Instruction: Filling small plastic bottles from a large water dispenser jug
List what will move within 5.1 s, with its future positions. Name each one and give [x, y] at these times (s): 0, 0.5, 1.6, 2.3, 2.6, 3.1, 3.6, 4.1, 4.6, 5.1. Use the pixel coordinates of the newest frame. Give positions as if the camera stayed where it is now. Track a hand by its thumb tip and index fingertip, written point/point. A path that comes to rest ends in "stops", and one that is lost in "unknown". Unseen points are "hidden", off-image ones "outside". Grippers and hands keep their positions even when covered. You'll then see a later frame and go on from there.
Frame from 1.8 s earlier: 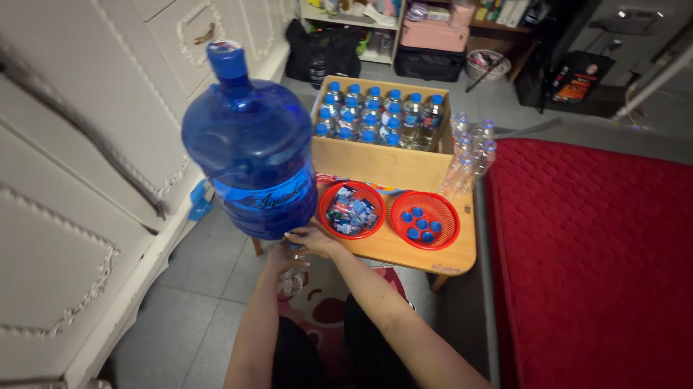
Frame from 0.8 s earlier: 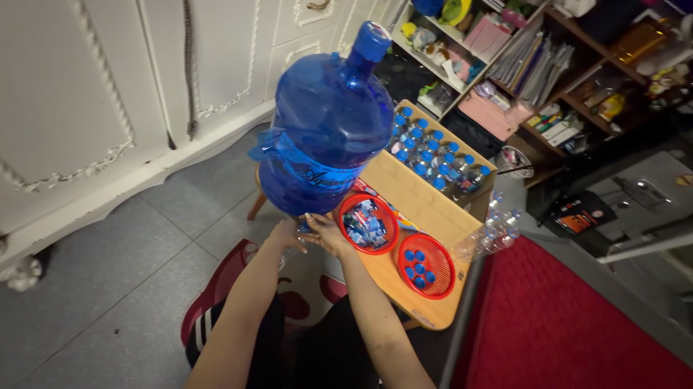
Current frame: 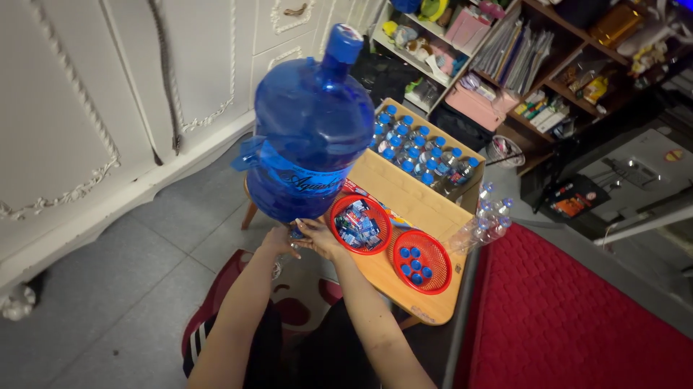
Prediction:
small clear plastic bottle: [279, 259] [282, 270] [287, 281] stops
left hand: [302, 259]/[293, 232] [302, 260]/[285, 234] [307, 266]/[289, 246] [305, 268]/[285, 251] [304, 267]/[283, 248] stops
right hand: [294, 219]/[294, 218] [276, 230]/[281, 226] [277, 240]/[280, 237] stops

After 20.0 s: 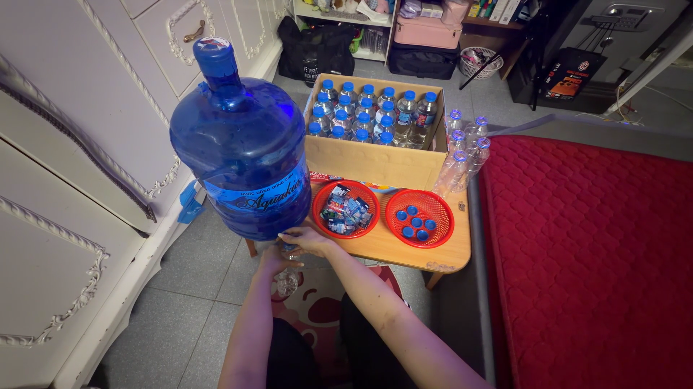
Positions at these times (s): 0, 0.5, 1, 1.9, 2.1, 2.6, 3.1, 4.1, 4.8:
small clear plastic bottle: [286, 276] [287, 275] [287, 275] [287, 274] [288, 274] [296, 254] [329, 203] [342, 200] [285, 271]
left hand: [305, 262]/[288, 242] [306, 262]/[287, 241] [307, 263]/[288, 242] [307, 261]/[288, 241] [306, 262]/[288, 240] [319, 244]/[301, 220] [354, 199]/[345, 171] [365, 199]/[355, 175] [307, 258]/[291, 238]
right hand: [278, 235]/[280, 231] [278, 234]/[281, 231] [278, 234]/[281, 231] [278, 234]/[282, 230] [279, 234]/[282, 231] [289, 215]/[295, 211] [338, 161]/[342, 159] [358, 159]/[358, 157] [281, 230]/[286, 223]

